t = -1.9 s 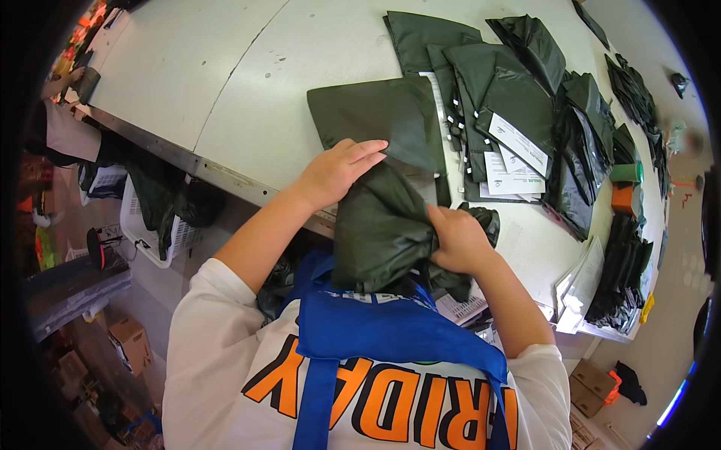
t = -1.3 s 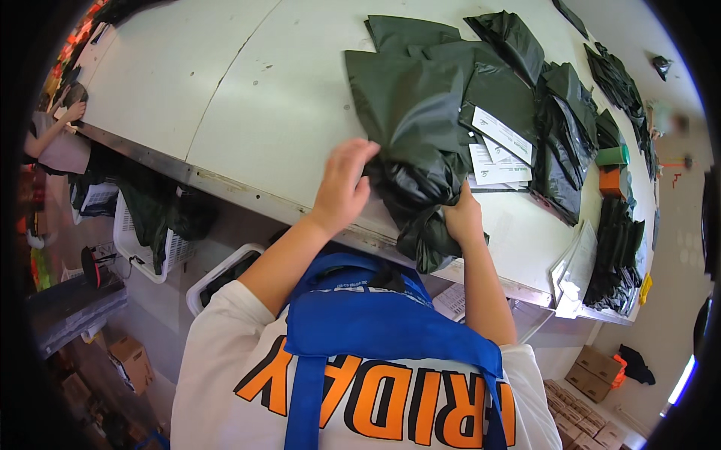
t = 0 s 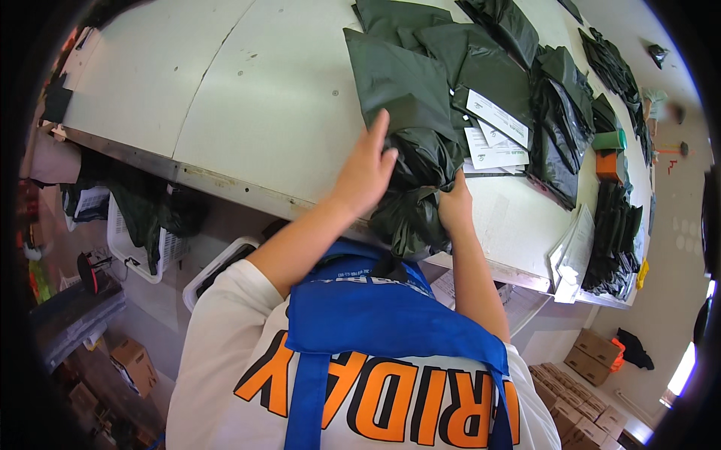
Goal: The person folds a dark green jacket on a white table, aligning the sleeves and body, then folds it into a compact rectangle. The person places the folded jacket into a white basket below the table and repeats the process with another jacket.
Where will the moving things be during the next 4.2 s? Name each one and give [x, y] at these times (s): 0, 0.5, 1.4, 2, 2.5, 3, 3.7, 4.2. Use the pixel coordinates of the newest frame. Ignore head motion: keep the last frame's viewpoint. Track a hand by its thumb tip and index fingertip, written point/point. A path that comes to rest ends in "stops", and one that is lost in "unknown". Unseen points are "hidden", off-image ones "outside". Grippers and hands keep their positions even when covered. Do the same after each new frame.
green pouch with clear printed front: [401, 88] [381, 95] [381, 98] [358, 119] [389, 102] [438, 100] [445, 123] [410, 135]
dark green jacket: [415, 193] [405, 197] [400, 199] [402, 216] [407, 209] [440, 215] [429, 206] [392, 220]
left hand: [396, 153]/[383, 114] [385, 140]/[385, 135] [381, 219]/[382, 208] [390, 254]/[404, 239] [364, 215]/[351, 170] [371, 205]/[408, 175] [362, 208]/[376, 200] [394, 193]/[396, 180]
right hand: [429, 187]/[451, 166] [408, 198]/[446, 160] [413, 189]/[445, 157] [394, 217]/[440, 172] [408, 202]/[435, 168] [449, 169]/[445, 155] [457, 162]/[454, 155] [407, 188]/[411, 188]

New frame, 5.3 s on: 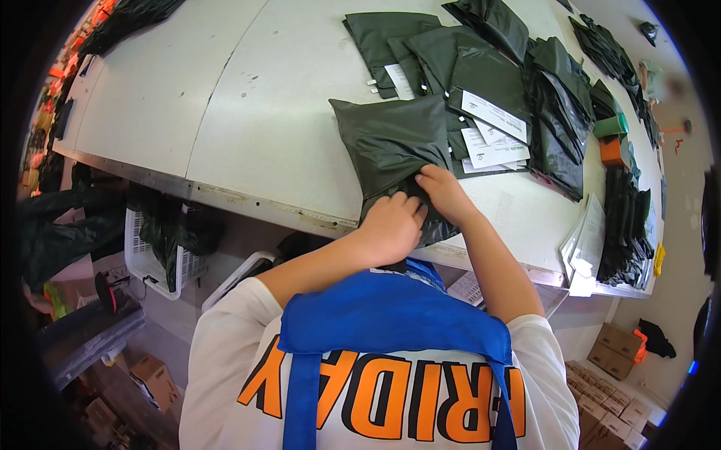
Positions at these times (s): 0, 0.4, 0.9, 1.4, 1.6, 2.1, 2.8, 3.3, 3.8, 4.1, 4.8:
green pouch with clear printed front: [394, 139] [397, 141] [394, 147] [383, 145] [380, 143] [380, 155] [438, 135] [425, 218] [441, 228] [441, 222] [448, 221]
dark green jacket: [419, 216] [402, 220] [402, 232] [377, 230] [374, 222] [390, 228] [384, 167] [385, 184] [404, 198] stops
left hand: [418, 234]/[422, 212] [382, 199]/[369, 171] [398, 210]/[387, 179] [379, 211]/[366, 181] [370, 222]/[347, 180] [365, 217]/[337, 185] [329, 118]/[347, 121] [389, 165]/[372, 160] [398, 175]/[392, 179] [406, 175]/[396, 181] [411, 177]/[424, 167]
right hand: [420, 182]/[416, 182] [410, 191]/[411, 181] [393, 173]/[397, 149] [355, 169]/[361, 145] [345, 163]/[356, 141] [424, 188]/[432, 186] [426, 196]/[424, 193] [404, 145]/[411, 127] [415, 162]/[421, 149] [422, 163]/[424, 149] [439, 193]/[442, 167]

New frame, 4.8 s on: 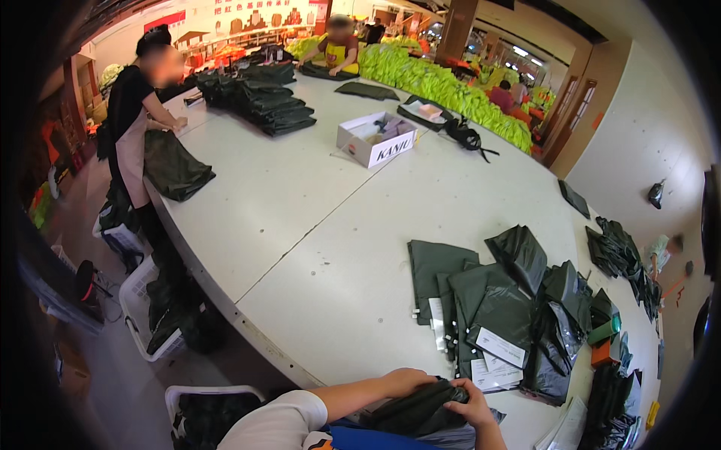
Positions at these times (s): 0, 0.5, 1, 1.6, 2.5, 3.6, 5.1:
green pouch with clear printed front: [445, 425] [447, 434] [441, 429] [443, 434] [435, 429] [436, 417] [437, 393]
left hand: [425, 390]/[436, 384] [439, 391]/[446, 384] [415, 384]/[408, 392] [424, 412]/[417, 414] [416, 375]/[416, 371] [412, 375]/[410, 374] [387, 397]/[388, 395]
right hand: [445, 406]/[452, 388] [445, 415]/[454, 393] [439, 397]/[446, 379] [456, 401]/[455, 383] [439, 398]/[442, 383] [428, 375]/[436, 365] [405, 408]/[412, 389]

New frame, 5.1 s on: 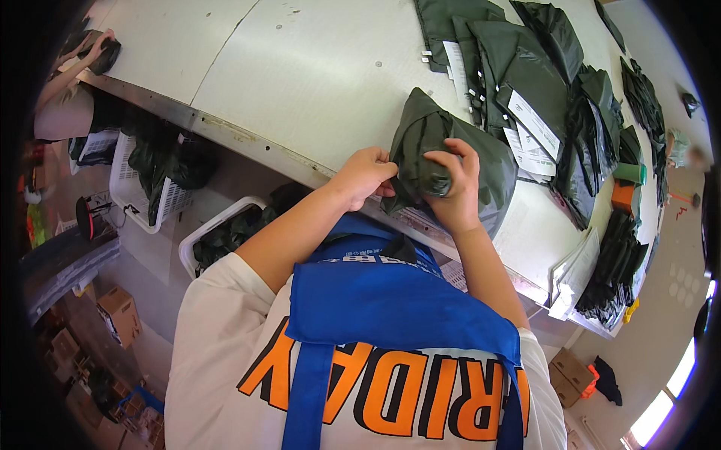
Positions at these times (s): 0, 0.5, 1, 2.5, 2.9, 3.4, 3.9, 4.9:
green pouch with clear printed front: [462, 166] [449, 164] [442, 158] [437, 152] [446, 152] [444, 156] [449, 151] [415, 171]
dark green jacket: [426, 163] [408, 179] [401, 151] hidden hidden hidden hidden hidden
left hand: [395, 169]/[396, 167] [386, 171]/[384, 166] [382, 167]/[372, 152] [391, 130]/[388, 118] [409, 142]/[404, 137] [405, 138]/[399, 135] [402, 140]/[400, 136] [363, 227]/[355, 220]
right hand: [420, 186]/[429, 156] [407, 197]/[398, 168] [394, 180]/[394, 159] [410, 157]/[414, 130] [407, 156]/[422, 126] [382, 196]/[381, 191] [399, 185]/[396, 181] [396, 164]/[399, 151]

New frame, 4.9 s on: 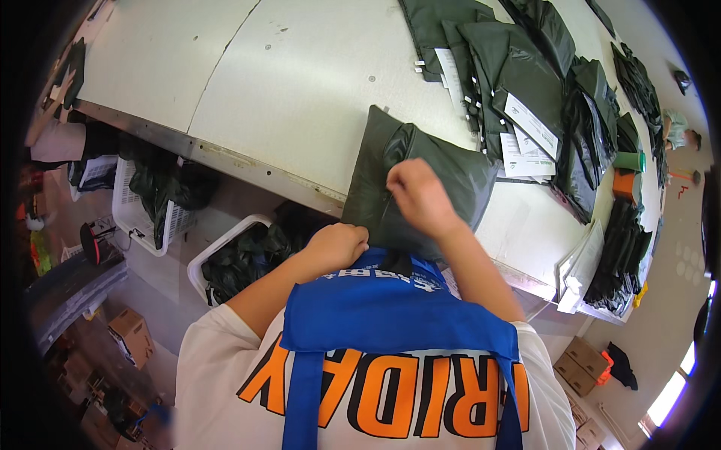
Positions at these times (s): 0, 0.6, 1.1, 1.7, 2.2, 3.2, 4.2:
green pouch with clear printed front: [417, 186] [425, 197] [432, 187] [436, 180] [433, 182] [422, 203] [442, 199]
left hand: [370, 244]/[361, 237] [414, 165]/[409, 163] [409, 157]/[402, 158] [404, 215]/[393, 172] [404, 228]/[391, 175] [392, 164]/[391, 157] [410, 166]/[390, 156]
right hand: [398, 181]/[400, 168] [413, 156]/[427, 146] [402, 201]/[411, 193] [405, 199]/[409, 199] [407, 194]/[407, 192] [422, 165]/[432, 153] [424, 222]/[428, 214]

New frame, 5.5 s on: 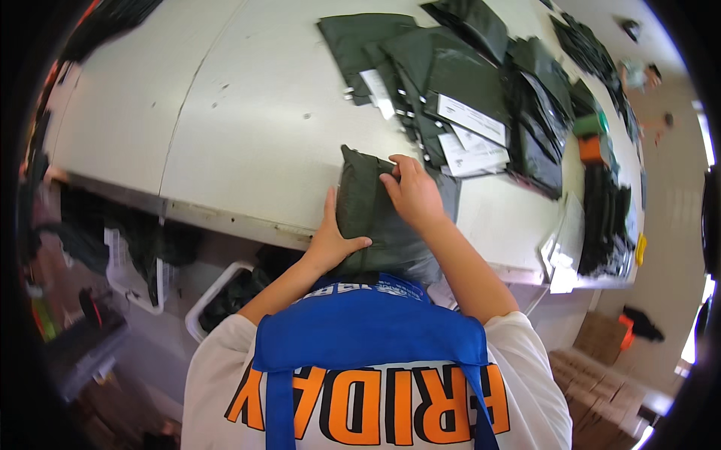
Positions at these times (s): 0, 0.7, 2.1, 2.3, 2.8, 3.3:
green pouch with clear printed front: [394, 216] [502, 332] hidden hidden hidden hidden
dark green jacket: hidden hidden [264, 332] [268, 341] [150, 419] [259, 67]
left hand: [368, 242]/[330, 191] [432, 345]/[464, 330] [280, 335]/[272, 342] [281, 358]/[279, 354] unknown
right hand: [380, 182]/[390, 169] [512, 370]/[510, 364] [336, 196]/[338, 187] [336, 200]/[337, 198] [233, 325]/[178, 275] [411, 92]/[378, 59]

